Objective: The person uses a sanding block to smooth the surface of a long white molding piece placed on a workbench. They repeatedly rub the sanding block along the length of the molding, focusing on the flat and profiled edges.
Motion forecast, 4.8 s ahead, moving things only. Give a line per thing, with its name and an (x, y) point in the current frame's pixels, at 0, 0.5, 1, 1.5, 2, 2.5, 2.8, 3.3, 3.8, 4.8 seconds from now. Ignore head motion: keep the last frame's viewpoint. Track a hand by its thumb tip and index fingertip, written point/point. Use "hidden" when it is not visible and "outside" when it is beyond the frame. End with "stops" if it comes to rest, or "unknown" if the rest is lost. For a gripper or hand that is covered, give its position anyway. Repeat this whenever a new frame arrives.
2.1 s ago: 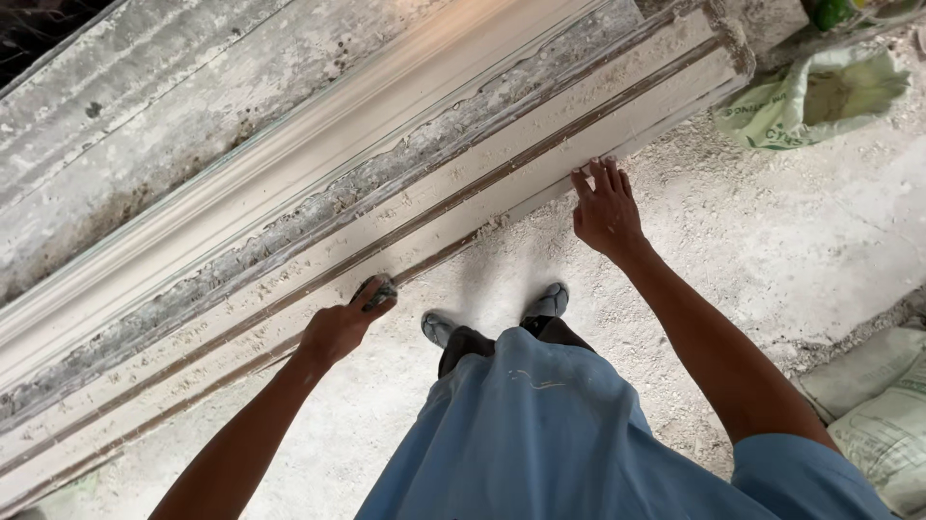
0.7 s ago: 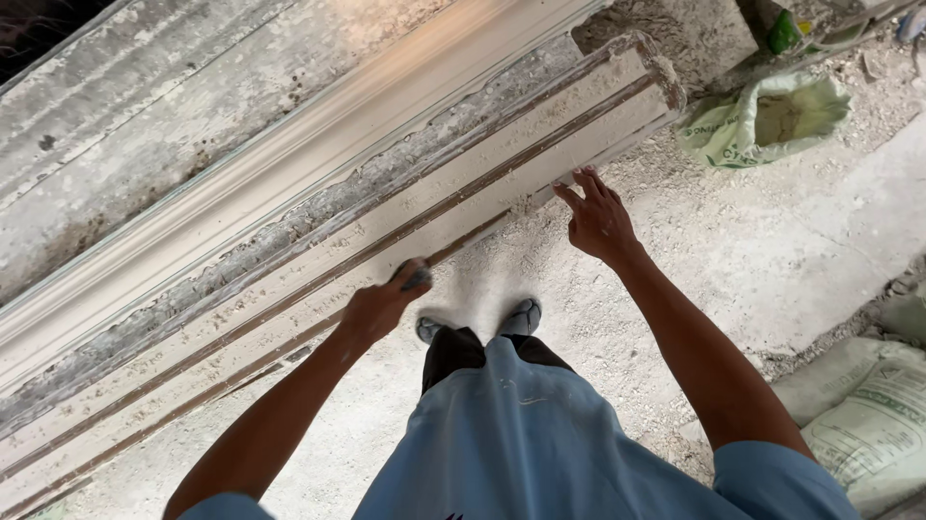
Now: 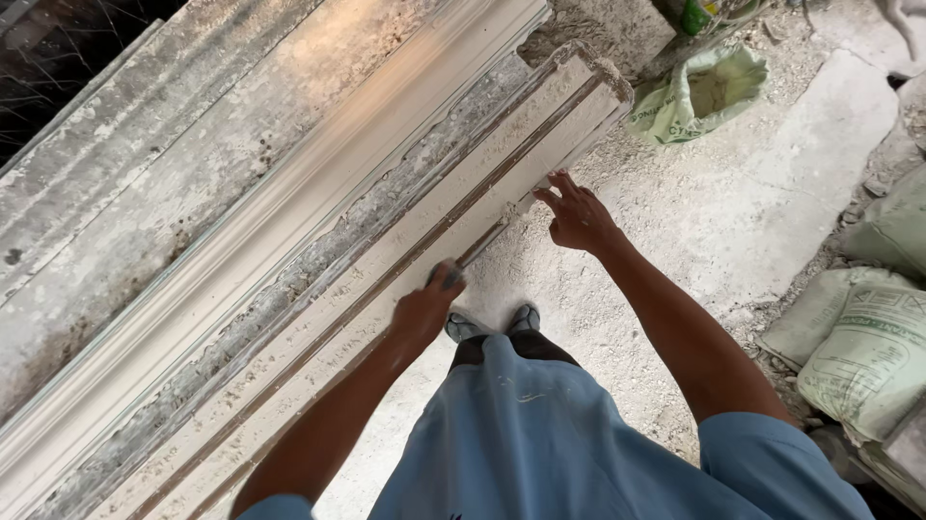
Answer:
purple-handled putty knife: (447, 279) (475, 253) (558, 163) (486, 241) (513, 217) (574, 160) (576, 150) (572, 155) (596, 135) (616, 111)
left hand: (442, 299)/(466, 282) (474, 274)/(489, 261) (562, 180)/(567, 174) (475, 268)/(505, 247) (507, 237)/(533, 219) (568, 182)/(591, 163) (565, 172)/(589, 157) (563, 176)/(589, 161) (591, 154)/(611, 142) (624, 130)/(629, 113)
right hand: (563, 221)/(538, 190) (574, 218)/(544, 177) (597, 186)/(583, 137) (563, 213)/(549, 210) (576, 196)/(559, 197) (593, 186)/(575, 183) (611, 177)/(593, 172) (620, 166)/(605, 162) (637, 175)/(619, 170) (626, 177)/(609, 172)

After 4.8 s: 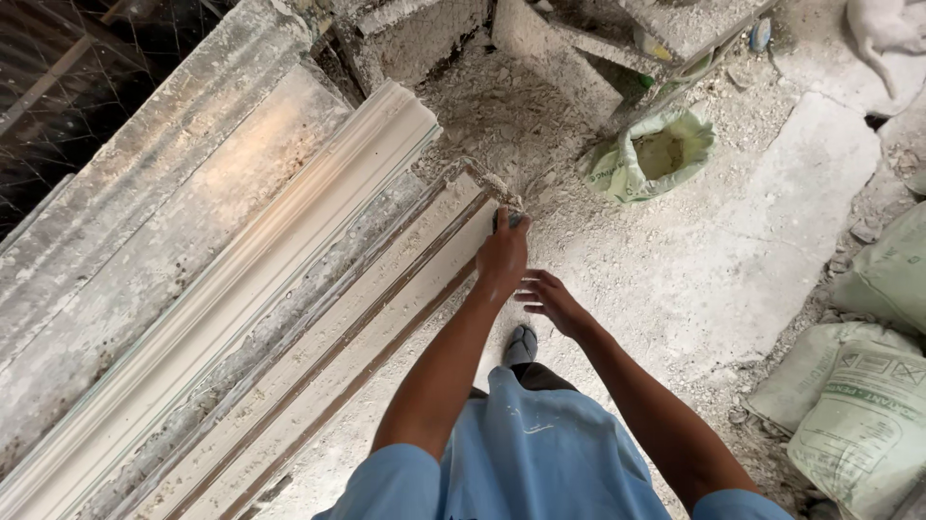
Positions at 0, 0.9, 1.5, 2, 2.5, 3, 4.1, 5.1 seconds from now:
purple-handled putty knife: (509, 222) (447, 240) outside outside outside outside outside outside
left hand: (517, 242)/(524, 222) (456, 253)/(437, 224) outside outside outside outside outside outside
right hand: (532, 281)/(521, 271) (545, 295)/(537, 287) (397, 432)/(402, 423) outside outside outside outside outside

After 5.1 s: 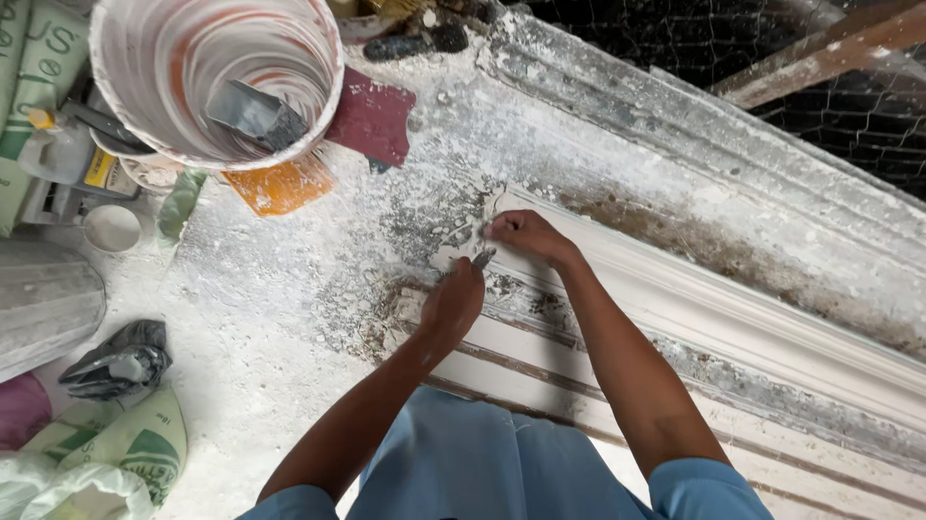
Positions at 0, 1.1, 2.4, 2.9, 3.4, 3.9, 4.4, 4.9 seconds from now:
purple-handled putty knife: (477, 264) (482, 250) (485, 240) (482, 239) (496, 237) (485, 233) (485, 222) (485, 212)
left hand: (474, 284)/(467, 280) (479, 270)/(472, 265) (480, 257)/(474, 252) (477, 254)/(470, 259) (488, 259)/(482, 254) (505, 214)/(495, 217) (495, 234)/(486, 231) (500, 203)/(488, 208)
right hand: (487, 229)/(493, 236) (510, 228)/(515, 205) (511, 220)/(511, 211) (509, 222)/(515, 219) (520, 223)/(523, 221) stops

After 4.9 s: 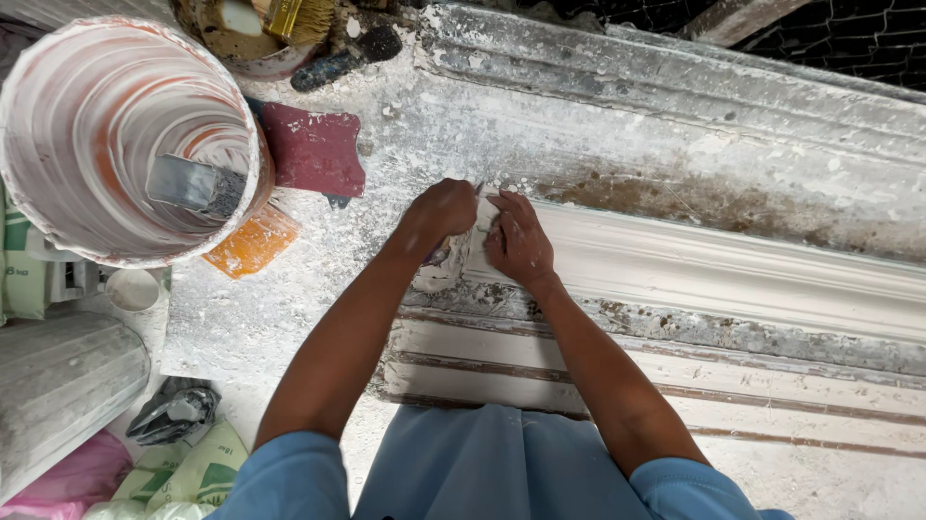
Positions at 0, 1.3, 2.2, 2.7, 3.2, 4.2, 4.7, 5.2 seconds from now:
purple-handled putty knife: (460, 217) (428, 283) (190, 298) (153, 326) (318, 309) (589, 231) (507, 214) (499, 216)
left hand: (474, 205)/(464, 211) (428, 313)/(417, 283) (179, 302)/(191, 298) (172, 343)/(149, 323) (340, 336)/(316, 319) (573, 242)/(568, 219) (487, 221)/(483, 202) (479, 222)/(471, 190)
right hand: (496, 228)/(497, 224) (493, 225)/(494, 223) (445, 311)/(442, 303) (431, 313)/(424, 308) (493, 306)/(493, 310) (611, 253)/(604, 228) (531, 228)/(516, 204) (506, 235)/(507, 214)

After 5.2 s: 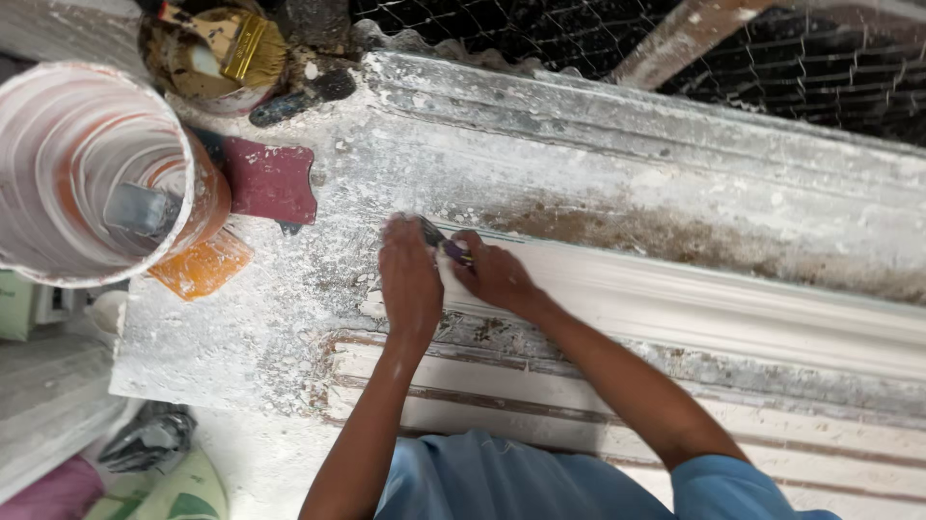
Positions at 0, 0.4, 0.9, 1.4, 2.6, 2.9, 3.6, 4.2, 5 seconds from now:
purple-handled putty knife: (446, 246) (477, 256) (444, 234) (519, 254) (609, 266) (738, 285) (821, 301) (845, 305) outside
left hand: (424, 250)/(414, 220) (477, 266)/(478, 242) (426, 243)/(440, 223) (495, 248)/(515, 235) (596, 269)/(595, 256) (730, 284)/(728, 271) (812, 302)/(808, 287) (832, 307)/(830, 295) outside
right hand: (454, 264)/(458, 244) (531, 332)/(544, 304) (673, 366)/(693, 347) (669, 364)/(686, 343) (670, 362)/(692, 343) (673, 368)/(692, 349) (858, 400)/(874, 382) (858, 401)/(878, 384) outside

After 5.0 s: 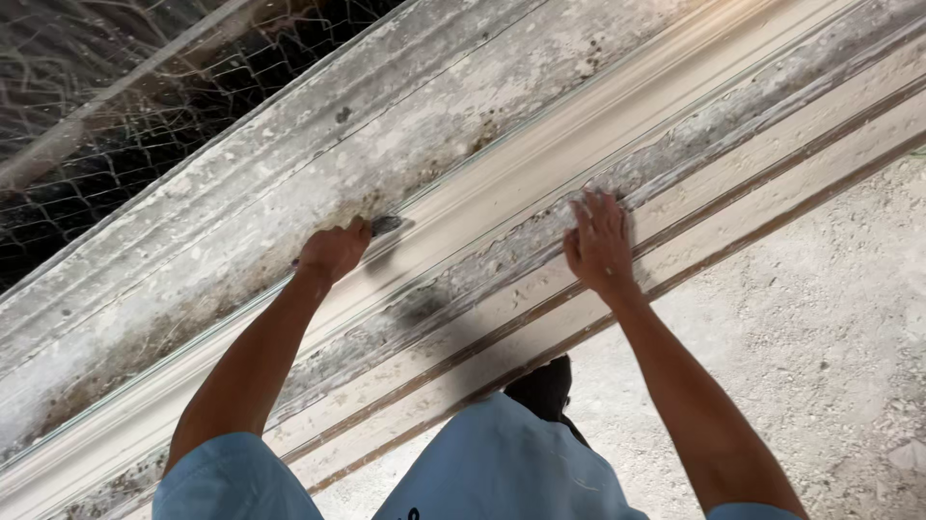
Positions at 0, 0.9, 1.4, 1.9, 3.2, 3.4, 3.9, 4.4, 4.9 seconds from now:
purple-handled putty knife: (370, 230) (557, 119) (685, 31) (629, 65) outside outside outside outside outside
left hand: (363, 240)/(373, 218) (543, 137)/(539, 126) (672, 33)/(658, 22) (630, 66)/(611, 60) outside outside outside outside outside
right hand: (568, 229)/(576, 199) (711, 155)/(708, 132) (886, 36)/(889, 12) outside outside outside outside outside outside

